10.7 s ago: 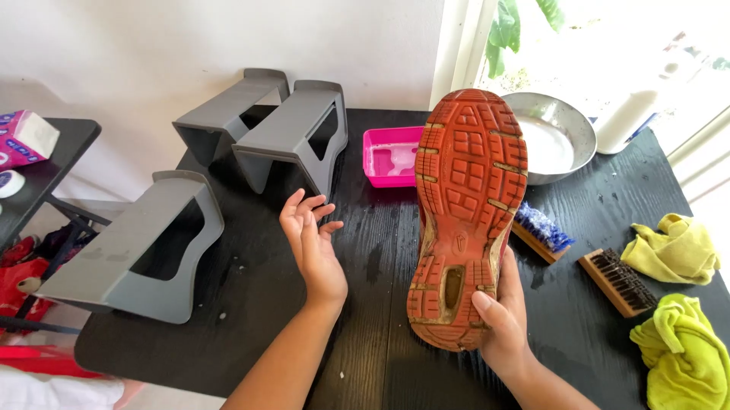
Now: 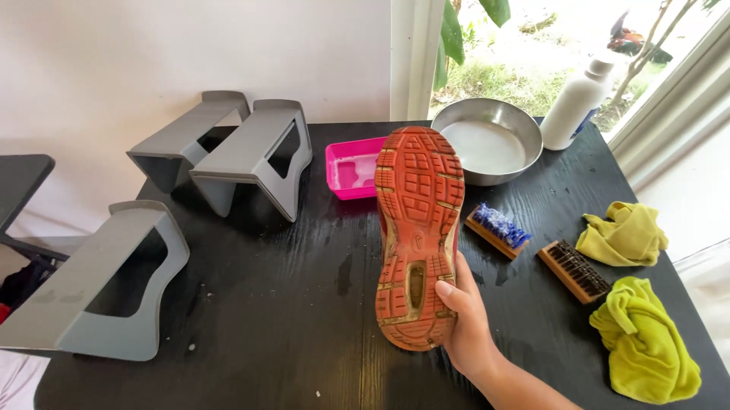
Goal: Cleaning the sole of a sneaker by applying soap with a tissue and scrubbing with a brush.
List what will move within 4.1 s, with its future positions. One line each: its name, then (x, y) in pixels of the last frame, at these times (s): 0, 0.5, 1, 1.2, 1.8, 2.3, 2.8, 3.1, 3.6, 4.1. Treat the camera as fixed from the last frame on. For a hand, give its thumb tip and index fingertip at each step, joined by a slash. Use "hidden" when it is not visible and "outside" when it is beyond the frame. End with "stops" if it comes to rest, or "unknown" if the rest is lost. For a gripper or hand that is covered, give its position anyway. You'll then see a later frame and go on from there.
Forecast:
red sneaker with orange sole: (419, 236) (427, 230) (488, 195) (491, 191) (496, 187) (489, 186) stops
crumpled white tissue: hidden (365, 156) (365, 156) (383, 156) (398, 154) (375, 125) (362, 115) (355, 107) (351, 105) (348, 107)
right hand: (441, 278)/(435, 235) (447, 280)/(441, 231) (490, 273)/(484, 220) (491, 264)/(492, 209) (494, 256)/(497, 207) (487, 256)/(487, 207) stops

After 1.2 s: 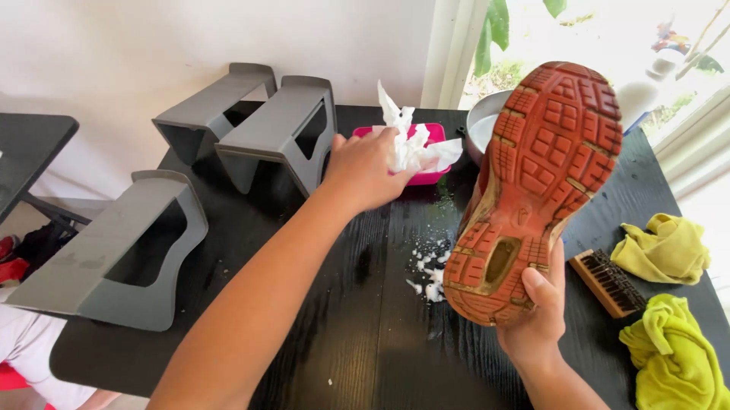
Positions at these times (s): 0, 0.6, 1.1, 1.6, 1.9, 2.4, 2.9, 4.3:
crumpled white tissue: (416, 146) (429, 145) (409, 112) (397, 99) (391, 91) (387, 88) (383, 90) (381, 96)
left hand: (418, 168)/(396, 131) (401, 150)/(402, 150) (394, 112)/(386, 116) (388, 96)/(385, 98) (384, 84)/(383, 80) (378, 82)/(376, 78) (374, 79)/(373, 74) (362, 89)/(359, 89)

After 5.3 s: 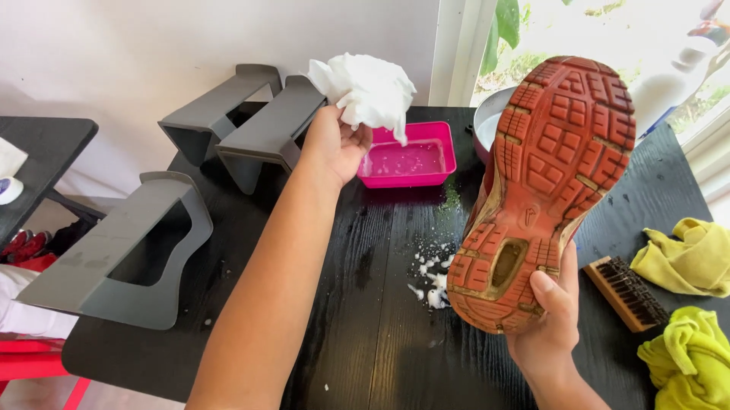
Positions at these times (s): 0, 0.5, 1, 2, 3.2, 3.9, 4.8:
red sneaker with orange sole: (541, 194) (540, 196) (541, 194) (527, 203) (528, 202) (536, 198) (528, 199)
crumpled white tissue: (367, 91) (390, 102) (373, 102) (377, 116) (368, 99) (364, 92) (393, 245)
left hand: (350, 110)/(354, 95) (371, 109)/(373, 109) (366, 125)/(367, 113) (375, 123)/(376, 109) (363, 111)/(363, 99) (358, 108)/(357, 94) (373, 227)/(383, 201)

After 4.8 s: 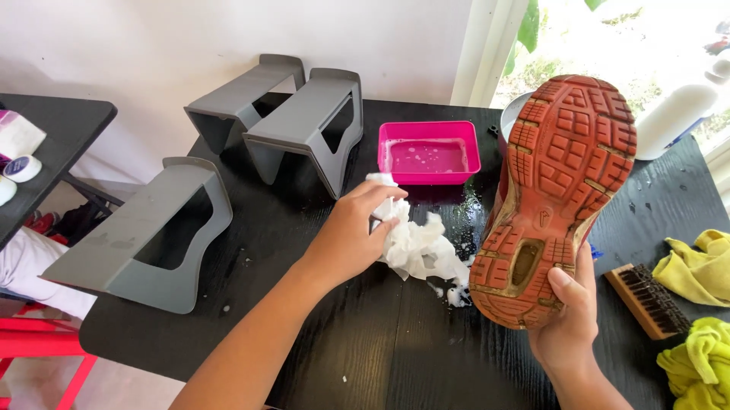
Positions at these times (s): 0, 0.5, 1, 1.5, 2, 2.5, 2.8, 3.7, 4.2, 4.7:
red sneaker with orange sole: (552, 199) (543, 200) (538, 204) (533, 206) (532, 205) (529, 207) (527, 206) (465, 261) (468, 245) (481, 246)
crumpled white tissue: (413, 239) (400, 220) (391, 189) (416, 188) (411, 224) (412, 221) (398, 199) (452, 172) (404, 136) (439, 139)
left hand: (394, 221)/(405, 196) (372, 187)/(364, 163) (365, 135)/(370, 119) (406, 174)/(422, 137) (397, 240)/(415, 198) (409, 208)/(399, 209) (375, 186)/(376, 198) (416, 204)/(454, 162) (375, 171)/(396, 127) (390, 175)/(436, 134)
right hand: (557, 273)/(554, 216) (548, 276)/(549, 219) (550, 277)/(546, 217) (547, 277)/(543, 220) (545, 278)/(542, 223) (543, 279)/(540, 225) (540, 277)/(537, 224) (497, 338)/(488, 259) (511, 341)/(502, 254) (521, 338)/(510, 248)

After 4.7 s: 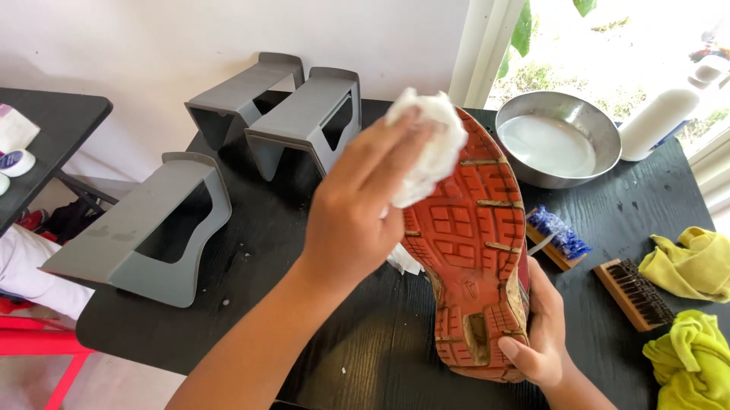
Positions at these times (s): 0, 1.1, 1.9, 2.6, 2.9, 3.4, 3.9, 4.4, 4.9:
red sneaker with orange sole: (470, 245) (480, 242) (471, 253) (468, 250) (448, 248) (544, 205) (525, 209) (562, 198) (591, 189)
crumpled white tissue: (431, 142) (448, 180) (495, 194) (433, 156) (379, 136) (400, 205) (424, 236) (373, 210) (431, 244)
left hand: (384, 176)/(428, 138) (415, 203)/(445, 168) (449, 194)/(487, 176) (379, 180)/(439, 150) (346, 171)/(379, 115) (386, 229)/(400, 186) (402, 241)/(428, 227) (363, 218)/(372, 190) (427, 272)/(435, 248)
right hand: (507, 332)/(497, 247) (519, 327)/(499, 238) (503, 328)/(487, 253) (506, 328)/(486, 254) (497, 329)/(475, 254) (574, 304)/(553, 221) (562, 304)/(550, 219) (590, 306)/(573, 215) (616, 308)/(604, 198)

